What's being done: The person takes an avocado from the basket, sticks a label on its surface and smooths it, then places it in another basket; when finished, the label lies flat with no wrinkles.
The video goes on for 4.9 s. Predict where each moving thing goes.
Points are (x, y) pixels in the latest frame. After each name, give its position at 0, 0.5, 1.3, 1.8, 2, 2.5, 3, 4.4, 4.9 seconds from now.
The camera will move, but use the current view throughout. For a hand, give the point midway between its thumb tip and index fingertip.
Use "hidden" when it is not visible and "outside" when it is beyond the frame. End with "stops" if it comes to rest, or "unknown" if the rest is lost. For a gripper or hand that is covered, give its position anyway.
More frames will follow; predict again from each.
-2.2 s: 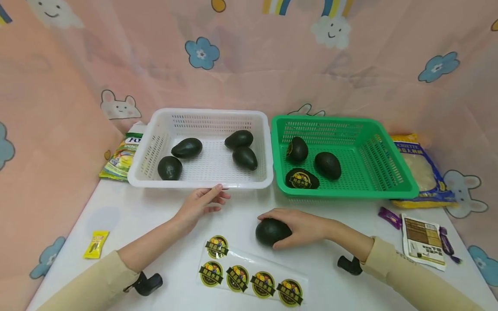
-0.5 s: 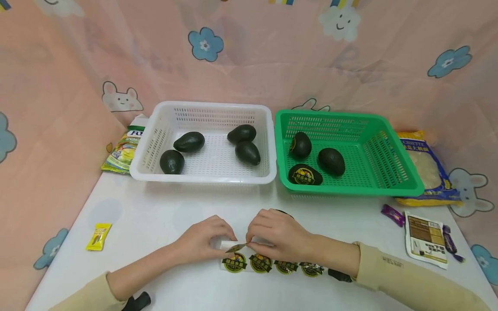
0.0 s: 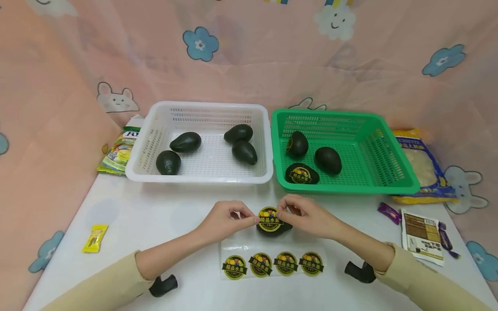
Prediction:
dark green avocado: (275, 223) (274, 221) (274, 221) (301, 205) (309, 163) (301, 157) (297, 159) stops
dark green avocado: (244, 152) (244, 152) (244, 152) (244, 152) (244, 152) (244, 152) (244, 152) (216, 170) (226, 158)
round black and yellow label: (269, 219) (271, 220) (271, 221) (295, 204) (305, 161) (300, 157) (296, 153) stops
left hand: (259, 222) (261, 226) (276, 224) (305, 209) (315, 168) (310, 160) (245, 193) (230, 187) (230, 187)
right hand: (279, 218) (284, 219) (289, 206) (314, 194) (312, 193) (312, 195) (276, 206) (212, 171) (220, 161)

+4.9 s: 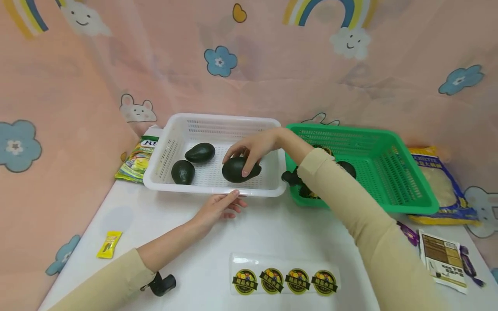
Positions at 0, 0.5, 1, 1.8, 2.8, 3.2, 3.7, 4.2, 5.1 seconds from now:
dark green avocado: (240, 169) (293, 221) (291, 239) (292, 239) (280, 208) (280, 208) (280, 208) (284, 212) (277, 229)
white sticker backing sheet: (284, 276) (284, 276) (284, 276) (281, 275) (233, 254) (234, 267) stops
round black and yellow label: (324, 282) (324, 282) (324, 282) (322, 285) (278, 261) (276, 250) (277, 241) (284, 223) (275, 230)
round black and yellow label: (297, 281) (297, 281) (297, 281) (294, 280) (249, 258) (242, 272) stops
round black and yellow label: (272, 280) (272, 280) (272, 280) (268, 277) (222, 256) (220, 267) stops
left hand: (243, 198) (243, 197) (243, 196) (264, 271) (218, 250) (246, 243) (269, 239) (270, 215) (276, 235)
right hand: (234, 171) (288, 221) (286, 240) (288, 233) (287, 256) (283, 244) (286, 236) (296, 223) (282, 229)

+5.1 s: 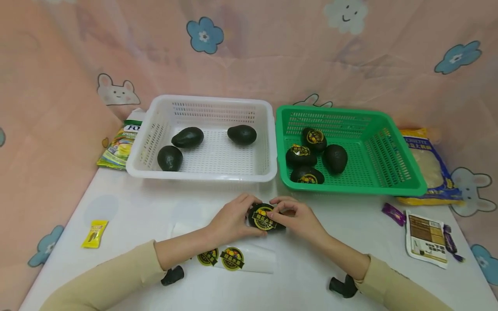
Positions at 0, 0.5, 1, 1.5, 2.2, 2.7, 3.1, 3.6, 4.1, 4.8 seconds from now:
dark green avocado: (266, 217) (267, 216) (268, 218) (269, 218) (291, 206) (318, 163) (326, 167) stops
dark green avocado: (242, 135) (242, 135) (242, 135) (242, 135) (242, 135) (242, 135) (242, 135) (242, 135) (234, 145) (240, 150)
round black and yellow label: (265, 217) (265, 216) (267, 219) (267, 218) (286, 204) hidden hidden hidden hidden hidden
left hand: (266, 222) (267, 217) (270, 219) (265, 226) (291, 207) (322, 164) (272, 206) (234, 185) stops
right hand: (272, 216) (274, 215) (274, 209) (276, 215) (308, 194) (311, 195) (290, 201) (223, 123) (230, 141) (236, 153)

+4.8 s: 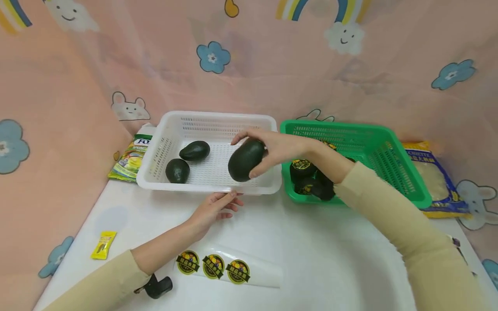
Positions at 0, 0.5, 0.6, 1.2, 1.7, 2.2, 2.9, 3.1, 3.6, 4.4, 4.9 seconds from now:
dark green avocado: (246, 160) (288, 235) (287, 235) (288, 227) (283, 233) (283, 225) stops
white sticker backing sheet: (228, 267) (228, 267) (228, 267) (229, 266) (232, 263) (242, 260) (251, 262) (249, 258) stops
round black and yellow label: (238, 271) (238, 271) (238, 271) (238, 271) (242, 267) (251, 261) (265, 257) (281, 233) (283, 227) (280, 230) (277, 225)
round black and yellow label: (213, 266) (213, 266) (213, 266) (213, 266) (221, 260) (228, 257) (236, 259) stops
left hand: (240, 195) (240, 195) (241, 197) (235, 264) (237, 265) (246, 264) (252, 267) (262, 242) (284, 229) (284, 227) (280, 229)
right hand: (242, 163) (285, 237) (285, 237) (284, 229) (278, 236) (276, 226) (277, 250) (290, 228) (293, 223) (290, 223) (290, 227)

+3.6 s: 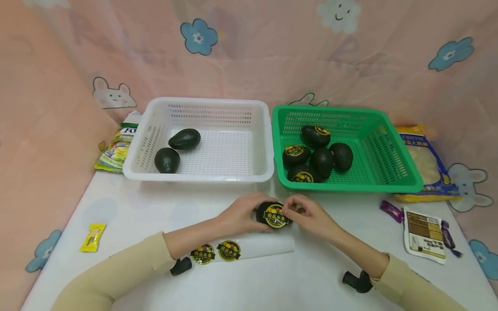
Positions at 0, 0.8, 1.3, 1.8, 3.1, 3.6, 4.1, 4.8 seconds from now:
dark green avocado: (273, 214) (272, 216) (271, 215) (280, 223) (318, 167) stops
dark green avocado: (184, 139) (184, 139) (184, 139) (184, 139) (184, 139) (184, 139) (182, 142) (196, 144)
round black and yellow label: (275, 216) (272, 219) (269, 214) (277, 220) (319, 161) stops
left hand: (276, 218) (276, 217) (272, 219) (285, 223) (233, 190) (220, 186) stops
right hand: (285, 212) (282, 212) (282, 217) (304, 192) (276, 209) (198, 137) (182, 139) (197, 146)

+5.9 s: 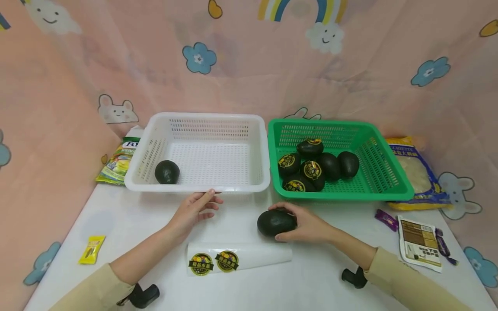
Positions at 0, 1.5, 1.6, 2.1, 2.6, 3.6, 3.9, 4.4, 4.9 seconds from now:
dark green avocado: (277, 222) (275, 222) (275, 222) (275, 222) (276, 222) (279, 228) (305, 193) (299, 167) (295, 166)
white sticker backing sheet: (239, 257) (253, 261) (254, 266) stops
round black and yellow label: (226, 261) (249, 257) (256, 243) (274, 227) (273, 225) (277, 227) (300, 192) (300, 166) (293, 165)
left hand: (217, 194) (237, 257) (242, 251) (266, 228) (266, 226) (286, 232) (311, 200) (307, 173) (224, 195)
right hand: (273, 224) (259, 251) (265, 241) (285, 219) (279, 225) (319, 203) (322, 201) (321, 201) (271, 208)

